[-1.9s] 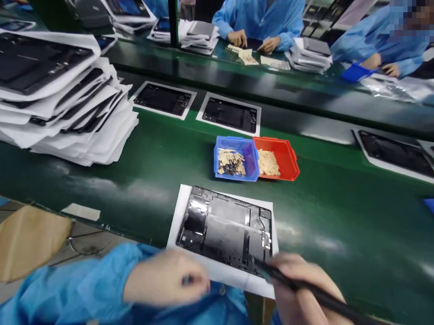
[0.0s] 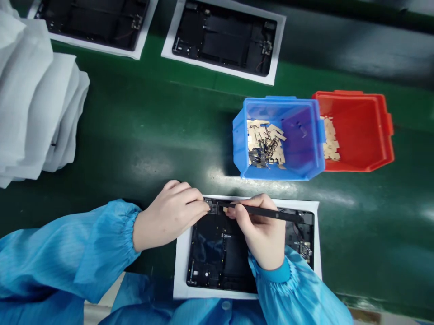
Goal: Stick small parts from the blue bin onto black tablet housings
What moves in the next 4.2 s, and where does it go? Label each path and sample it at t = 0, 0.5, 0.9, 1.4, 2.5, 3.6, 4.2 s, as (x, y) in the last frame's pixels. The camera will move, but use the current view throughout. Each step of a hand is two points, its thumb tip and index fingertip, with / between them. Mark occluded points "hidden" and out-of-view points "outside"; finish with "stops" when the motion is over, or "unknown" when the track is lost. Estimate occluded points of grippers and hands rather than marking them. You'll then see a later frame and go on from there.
black tweezers: (264, 212) (268, 212) (265, 213) (264, 213) (269, 216) (307, 229) (239, 229)
small black flex part: (216, 207) (217, 207) (217, 207) (216, 207) (220, 206) (232, 206) (219, 206)
left hand: (206, 209)/(206, 211) (206, 208)/(206, 210) (207, 208)/(204, 211) (207, 208)/(204, 211) (203, 209)/(214, 203) (205, 211)/(228, 203) (198, 220)/(209, 203)
right hand: (235, 203)/(238, 208) (238, 202)/(242, 208) (235, 203)/(237, 209) (234, 203)/(237, 208) (239, 204)/(241, 211) (276, 208)/(274, 210) (228, 214)/(227, 218)

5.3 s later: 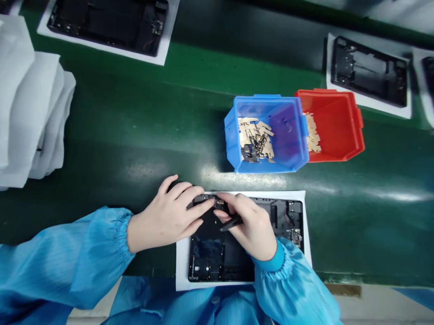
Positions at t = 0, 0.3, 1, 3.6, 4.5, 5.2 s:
black tweezers: (233, 222) (232, 240) (212, 251) outside (274, 120) (376, 115)
left hand: (201, 216)/(211, 202) (201, 216)/(212, 201) (203, 223)/(213, 202) outside (293, 60)/(300, 56) (344, 104)/(307, 130)
right hand: (219, 211)/(217, 197) (212, 228)/(218, 215) (215, 219)/(209, 219) (428, 180)/(424, 147) (262, 130)/(260, 131) (367, 117)/(334, 121)

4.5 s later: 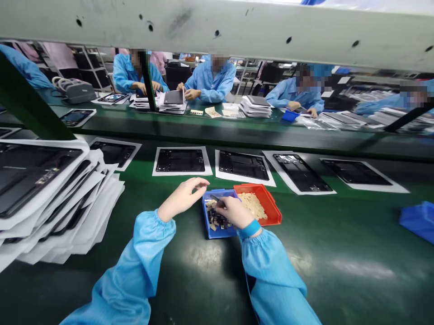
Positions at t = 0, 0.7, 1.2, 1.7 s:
black tweezers: (221, 202) (238, 204) (235, 205) (231, 203)
left hand: (206, 188)/(210, 185) (228, 200)/(226, 209) (225, 208)/(226, 208) (212, 198)/(215, 199)
right hand: (216, 208)/(217, 208) (234, 205)/(229, 206) (236, 207)/(228, 205) (244, 210)/(228, 197)

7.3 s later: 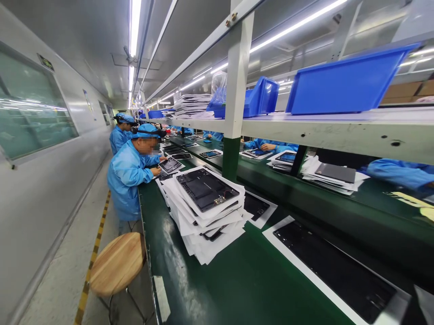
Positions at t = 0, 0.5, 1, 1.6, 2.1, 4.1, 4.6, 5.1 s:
black tablet housing on white sheet: hidden hidden hidden hidden hidden (285, 289) outside outside

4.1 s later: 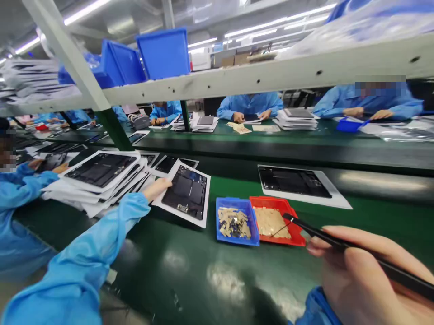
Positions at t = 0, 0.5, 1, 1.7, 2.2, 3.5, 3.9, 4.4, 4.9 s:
black tweezers: (359, 255) hidden hidden (218, 258) (213, 257) stops
black tablet housing on white sheet: (186, 191) (197, 305) (218, 306) stops
small black flex part: (289, 218) hidden hidden (193, 256) (188, 258) stops
left hand: (176, 181)/(177, 184) outside/(182, 312) outside (183, 257)/(184, 261) (182, 254)/(181, 262) (182, 263)/(185, 265) stops

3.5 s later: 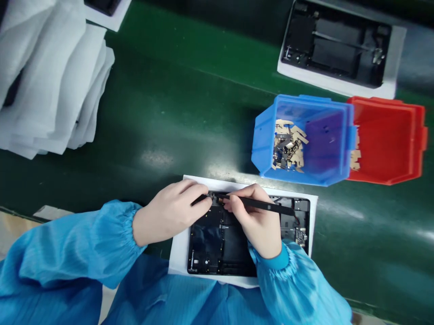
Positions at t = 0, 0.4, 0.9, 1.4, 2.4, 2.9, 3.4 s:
black tweezers: (261, 204) (263, 204) (262, 203) (261, 203) (261, 210) (268, 207) (292, 231)
small black flex part: (216, 199) (215, 199) (215, 199) (216, 199) (219, 199) (218, 198) (226, 197)
left hand: (202, 204)/(205, 203) (207, 207)/(206, 203) (208, 206)/(207, 202) (207, 205)/(207, 202) (203, 204)/(211, 193) (206, 205)/(212, 195) (215, 215)/(224, 193)
right hand: (230, 195)/(233, 199) (233, 193)/(235, 198) (230, 194)/(233, 198) (229, 194)/(233, 197) (232, 198)/(235, 199) (238, 195)/(239, 200) (265, 207)/(258, 207)

